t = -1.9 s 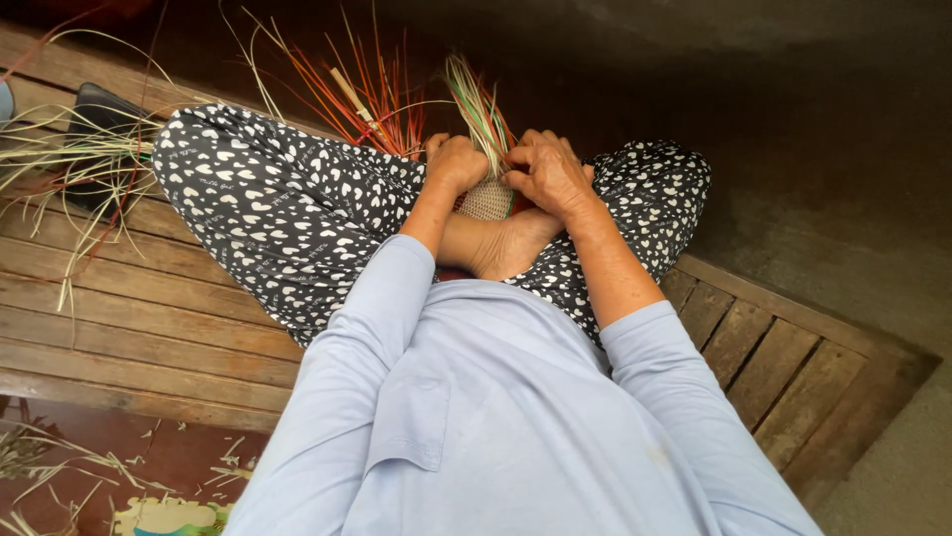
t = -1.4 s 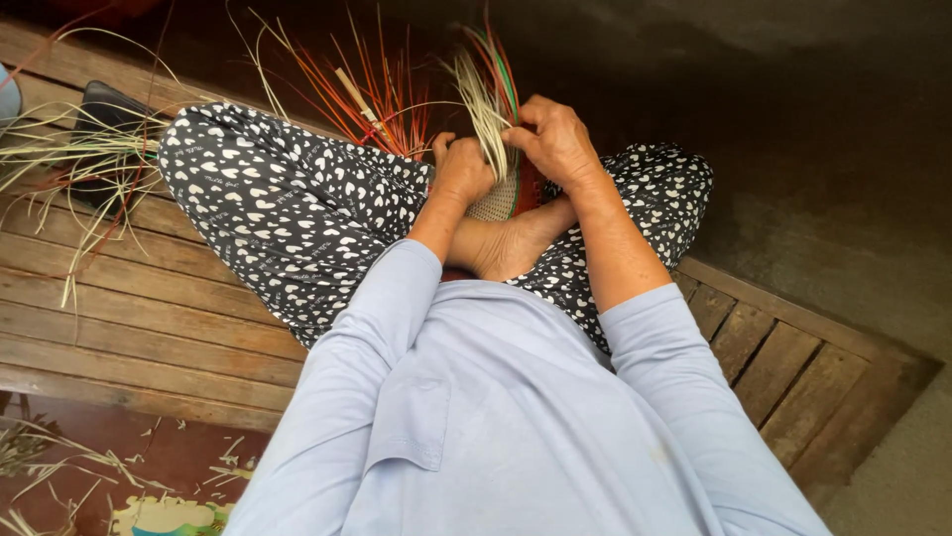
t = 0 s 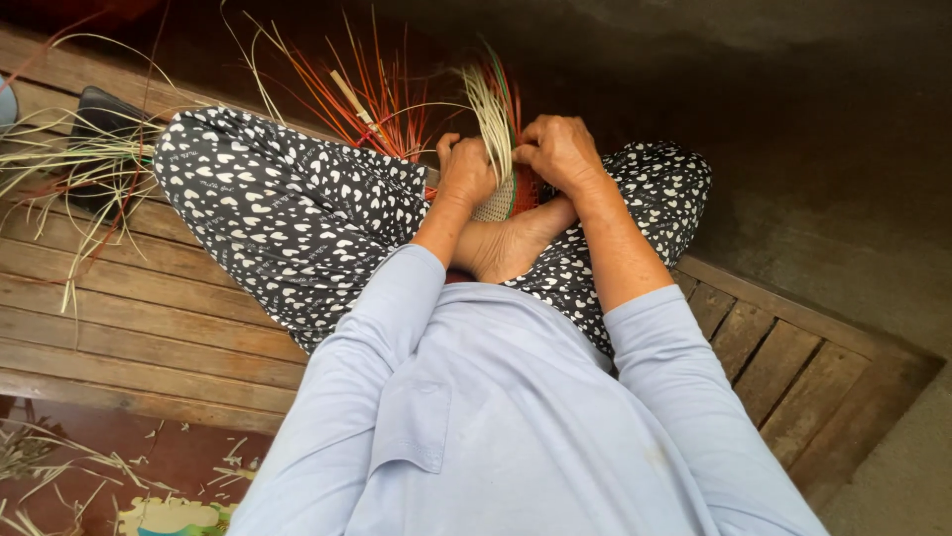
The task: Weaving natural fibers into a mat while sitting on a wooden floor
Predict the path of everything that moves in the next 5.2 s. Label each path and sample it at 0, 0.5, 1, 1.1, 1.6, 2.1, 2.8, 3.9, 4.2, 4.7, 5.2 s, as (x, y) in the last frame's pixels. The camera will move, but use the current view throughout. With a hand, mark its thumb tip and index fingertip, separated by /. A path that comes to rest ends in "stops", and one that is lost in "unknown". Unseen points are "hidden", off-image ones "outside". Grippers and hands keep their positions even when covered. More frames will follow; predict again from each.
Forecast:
left hand: (508, 157)/(496, 166) (509, 158)/(497, 169) (504, 157)/(494, 167) (506, 161)/(495, 169) (507, 154)/(496, 165) (515, 156)/(502, 164) (509, 157)/(499, 165) (485, 67)/(473, 61) (544, 61)/(536, 53) (426, 7)/(406, 7) unknown
right hand: (510, 149)/(515, 145) (518, 155)/(522, 154) (517, 170)/(522, 168) (519, 166)/(525, 163) (517, 152)/(519, 148) (514, 138)/(520, 138) (514, 129)/(515, 128) (531, 237)/(512, 231) (557, 222)/(535, 213) (632, 357)/(599, 359) (641, 361)/(647, 368)

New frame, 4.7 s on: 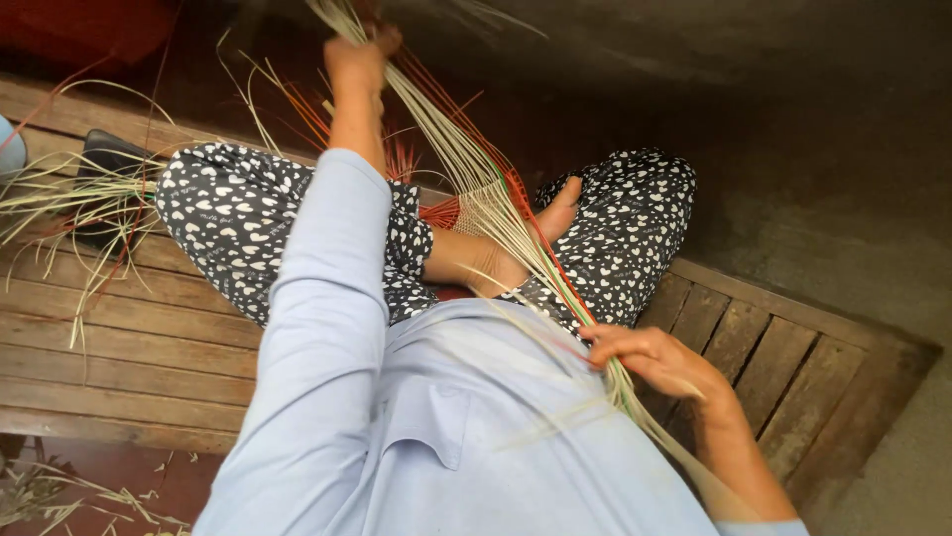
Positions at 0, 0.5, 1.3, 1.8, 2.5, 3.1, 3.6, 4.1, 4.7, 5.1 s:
long red fiber strand: hidden hidden hidden hidden hidden (552, 139) (499, 152) (510, 137) (483, 143) (575, 131)
right hand: (623, 364)/(591, 368) (633, 367)/(640, 374) (505, 167)/(499, 168) (504, 162)/(499, 161) (482, 153)/(480, 135) (629, 103)/(619, 100) (503, 151)/(506, 170) (511, 167)/(509, 169) (488, 145)/(498, 153) (685, 71)/(680, 71)

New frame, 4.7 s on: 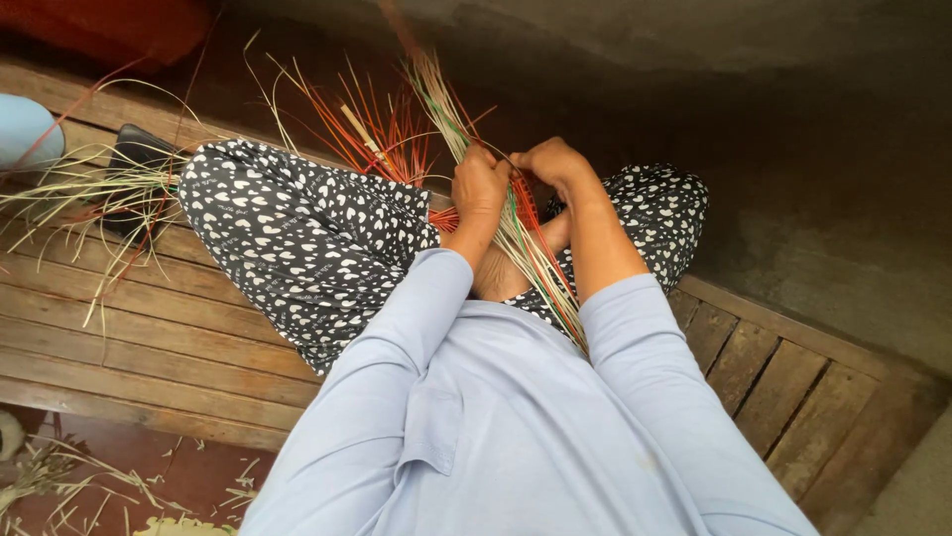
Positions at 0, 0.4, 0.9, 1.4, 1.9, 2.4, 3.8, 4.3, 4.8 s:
long red fiber strand: (503, 153) (594, 146) (579, 102) (582, 146) (502, 104) (571, 146) (490, 144) (492, 185) (459, 170)
left hand: (507, 161)/(494, 167) (528, 186)/(521, 177) (504, 171)/(505, 173) (529, 183)/(520, 175) (508, 165)/(500, 169) (524, 182)/(514, 175) (479, 190)/(475, 192) (458, 198)/(462, 199) (399, 163)/(395, 167)
right hand: (508, 156)/(517, 164) (707, 90)/(702, 90) (515, 152)/(531, 177) (681, 87)/(674, 88) (511, 150)/(520, 167) (662, 92)/(652, 100) (506, 148)/(500, 142) (521, 166)/(520, 172) (519, 168)/(515, 172)

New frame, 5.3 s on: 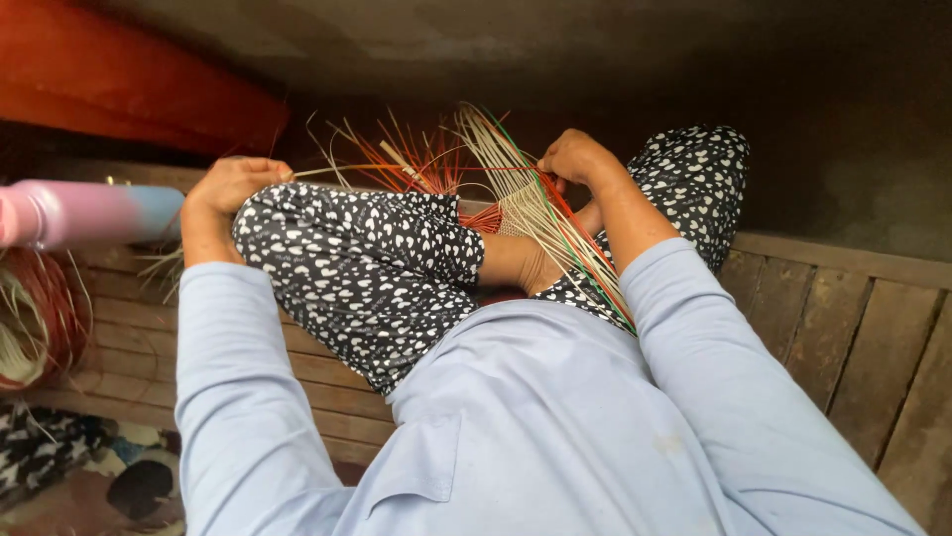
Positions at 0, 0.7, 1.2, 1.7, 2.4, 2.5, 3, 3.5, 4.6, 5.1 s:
partly woven fiber mat with loose strands: (522, 208) (529, 200) (496, 205) (516, 210) stops
left hand: (291, 179)/(294, 175) (280, 246)/(281, 243) (343, 179)/(338, 171) (493, 199)/(492, 190) (492, 197)/(486, 196) (491, 196)/(484, 193) (479, 191)/(477, 189) (494, 199)/(485, 194) (481, 188)/(479, 189) (490, 188)/(484, 196)
right hand: (540, 167)/(538, 171) (545, 154)/(546, 158) (496, 205)/(477, 192) (522, 196)/(516, 170) (481, 182)/(496, 181) (476, 182)/(498, 182) (494, 203)/(502, 198) (493, 184)/(500, 185) (499, 206)/(507, 204) (491, 190)/(501, 185)

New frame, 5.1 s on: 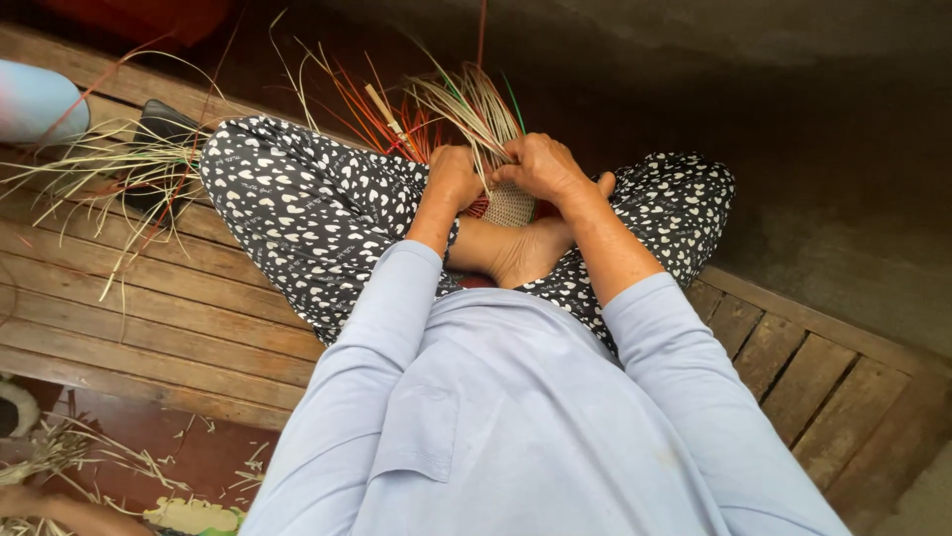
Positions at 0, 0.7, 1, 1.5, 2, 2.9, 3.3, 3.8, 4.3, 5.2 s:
left hand: (491, 171)/(481, 177) (497, 169)/(488, 177) (488, 175)/(482, 180) (496, 174)/(492, 180) (488, 180)/(486, 177) (507, 179)/(497, 176) (503, 175)/(497, 174) (511, 175)/(501, 178) stops
right hand: (497, 175)/(507, 172) (498, 160)/(506, 158) (500, 188)/(513, 185) (504, 175)/(516, 172) (508, 190)/(514, 188) (509, 167)/(520, 166) (506, 180)/(523, 178) (504, 154)/(516, 154) (518, 183)/(532, 170) (521, 187)/(536, 180)

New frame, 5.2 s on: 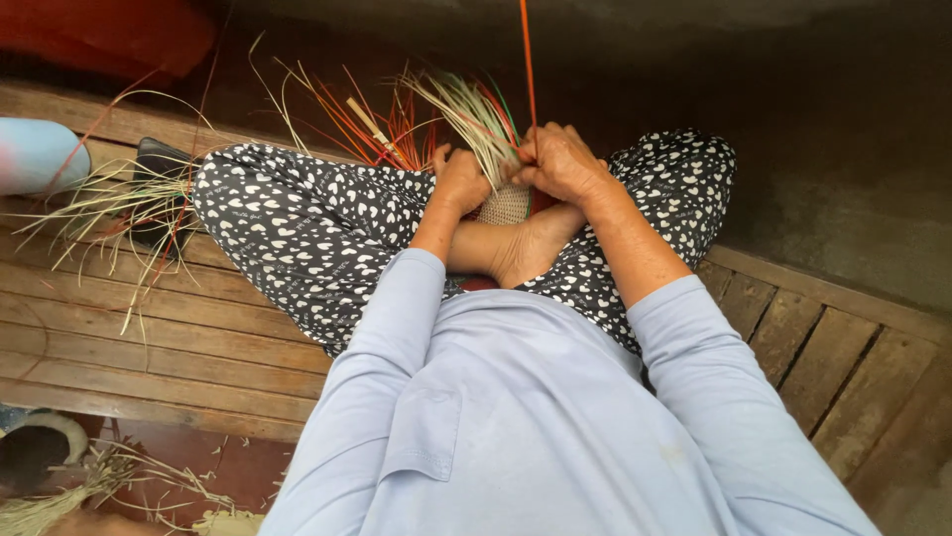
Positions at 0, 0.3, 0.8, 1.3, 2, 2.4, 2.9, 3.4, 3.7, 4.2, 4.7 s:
right hand: (510, 181)/(524, 171) (499, 153)/(511, 146) (505, 158)/(513, 150) (513, 183)/(523, 168) (516, 146)/(521, 145) (499, 163)/(504, 159) (511, 140)/(516, 142) (531, 183)/(524, 158) (503, 155)/(511, 152) (517, 177)/(525, 168) (520, 162)/(525, 152)

